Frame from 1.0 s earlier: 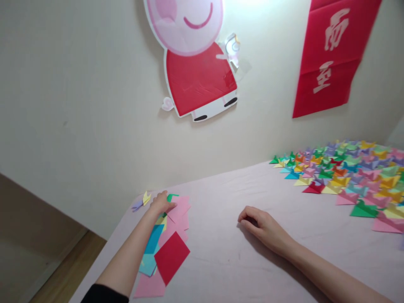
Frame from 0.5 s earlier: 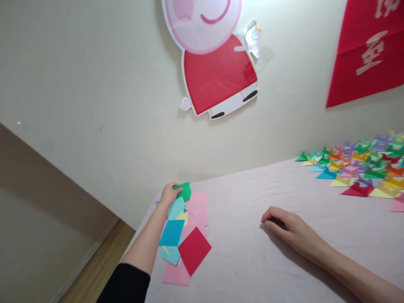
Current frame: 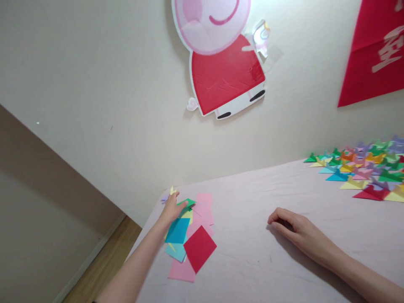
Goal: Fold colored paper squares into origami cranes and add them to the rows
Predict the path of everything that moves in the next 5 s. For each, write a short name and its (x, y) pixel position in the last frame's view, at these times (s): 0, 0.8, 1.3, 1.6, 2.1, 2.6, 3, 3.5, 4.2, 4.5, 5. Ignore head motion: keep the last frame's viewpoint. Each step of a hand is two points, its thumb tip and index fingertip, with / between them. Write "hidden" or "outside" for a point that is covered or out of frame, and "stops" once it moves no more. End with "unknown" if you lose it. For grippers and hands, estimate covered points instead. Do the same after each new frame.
light blue origami paper: hidden hidden hidden hidden hidden hidden (184, 193) (197, 206) (193, 211) stops
red paper square: (200, 248) (200, 248) (200, 248) (200, 248) (200, 248) (200, 248) (200, 248) (200, 248) (200, 248) (216, 202) (200, 221)
teal blue paper square: (177, 231) (187, 214) (187, 216) (186, 219) (186, 217) (178, 218) (172, 200) (186, 204) stops
green paper square: (187, 205) (182, 202) (182, 202) (182, 202) (182, 202) (182, 202) hidden hidden (183, 199) (179, 201) (179, 201)
pale yellow paper square: (187, 215) hidden hidden hidden hidden hidden (179, 211) (190, 216) (195, 216) (192, 217) (187, 220)
mint blue paper square: (176, 251) hidden hidden (186, 232) (188, 231) (184, 231) stops
left hand: (190, 201)/(182, 192) (195, 217)/(184, 207) (188, 224)/(187, 215) (187, 236)/(184, 216) (190, 233)/(189, 218) (174, 219)/(176, 221) (172, 201)/(174, 205) (184, 204)/(180, 207) (187, 200)/(181, 193) (222, 197)/(210, 186) (201, 214)/(193, 197)

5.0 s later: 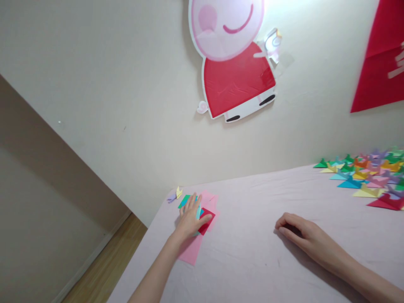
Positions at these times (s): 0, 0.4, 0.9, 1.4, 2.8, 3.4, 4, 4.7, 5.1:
light blue origami paper: (198, 213) (192, 217) (191, 214) (192, 208) (292, 244) (289, 240) (289, 240) (289, 241) (292, 238)
left hand: (207, 214)/(199, 197) (194, 219)/(191, 209) (194, 213)/(194, 213) (188, 203)/(186, 209) unknown
right hand: (277, 227)/(278, 233) (279, 226)/(279, 233) (283, 226)/(279, 230) (278, 225)/(279, 232) (293, 232)/(296, 239) (291, 229)/(291, 234) (291, 228)/(290, 234) (291, 229)/(289, 233) (298, 240)/(289, 234)

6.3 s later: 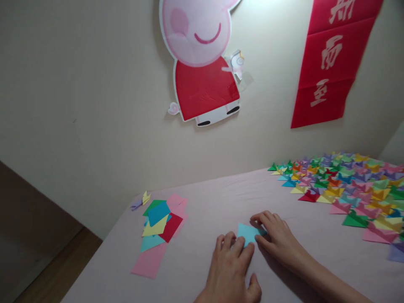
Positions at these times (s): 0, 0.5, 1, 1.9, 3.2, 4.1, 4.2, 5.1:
light blue origami paper: (248, 234) (248, 236) (246, 238) (256, 264) (248, 252) stops
left hand: (261, 282)/(256, 247) (249, 292)/(240, 260) (238, 297)/(233, 244) outside/(247, 262) outside/(251, 261) outside/(256, 264) outside/(256, 264) (252, 273)/(251, 259)
right hand: (261, 236)/(251, 226) (271, 230)/(256, 220) (261, 239)/(251, 233) (274, 263)/(257, 265) (249, 244)/(247, 246) (252, 254)/(245, 249) (254, 255)/(245, 247) (262, 253)/(251, 245)

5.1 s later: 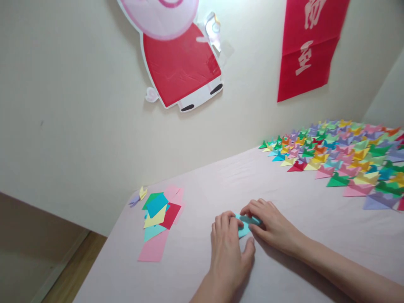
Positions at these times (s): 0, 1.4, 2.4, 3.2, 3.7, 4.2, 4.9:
left hand: (247, 241)/(245, 230) (228, 260)/(233, 221) (248, 257)/(244, 233) (248, 250)/(248, 235) (247, 247)/(247, 235) (243, 244)/(245, 233) (270, 279)/(245, 237)
right hand: (255, 223)/(244, 218) (255, 232)/(244, 224) (244, 220)/(245, 223) (239, 217)/(241, 221) (240, 217)/(241, 221) (241, 217)/(238, 220) (254, 227)/(238, 216)

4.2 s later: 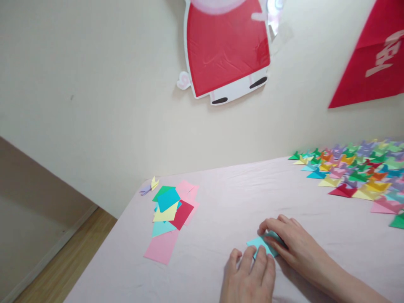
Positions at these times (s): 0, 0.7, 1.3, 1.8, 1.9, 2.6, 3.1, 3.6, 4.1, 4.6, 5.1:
light blue origami paper: (263, 245) (267, 244) (267, 248) (270, 248) (267, 242) (275, 259) (269, 256) (269, 254) (270, 255) (270, 255) (273, 253)
left hand: (267, 271)/(269, 256) outside/(269, 261) (267, 297)/(249, 262) (260, 235)/(270, 229) (263, 248)/(272, 244) (266, 288)/(269, 259) (280, 290)/(279, 265) (274, 284)/(276, 262) (271, 281)/(276, 262) (287, 289)/(277, 268) outside/(276, 268)
right hand: (266, 237)/(262, 239) (284, 253)/(262, 235) (293, 254)/(267, 227) (291, 272)/(269, 259) (286, 272)/(265, 259) (280, 248)/(287, 259) (274, 245)/(275, 250) (273, 241)/(273, 248) (274, 241)/(273, 247) (275, 241)/(271, 245) (283, 257)/(269, 247)

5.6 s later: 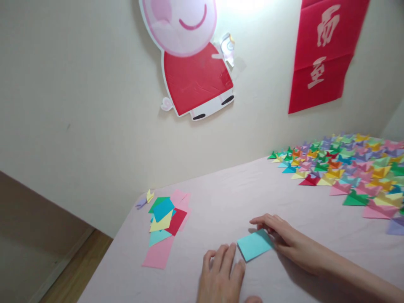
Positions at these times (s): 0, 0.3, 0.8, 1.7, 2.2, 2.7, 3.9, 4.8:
light blue origami paper: (255, 245) (254, 245) (233, 216) (233, 218) (234, 223) (233, 228) (229, 225) (230, 225)
left hand: (260, 295)/(241, 262) (251, 258)/(243, 233) (225, 215)/(223, 221) (237, 225)/(221, 201) (239, 227)/(228, 206) (241, 227)/(230, 208) (236, 221)/(230, 215) (232, 217)/(233, 221)
right hand: (271, 241)/(251, 227) (271, 251)/(253, 236) (241, 216)/(248, 222) (242, 218)/(239, 219) (242, 219)/(239, 221) (241, 218)/(238, 223) (239, 222)/(241, 226) (239, 221)/(242, 227)

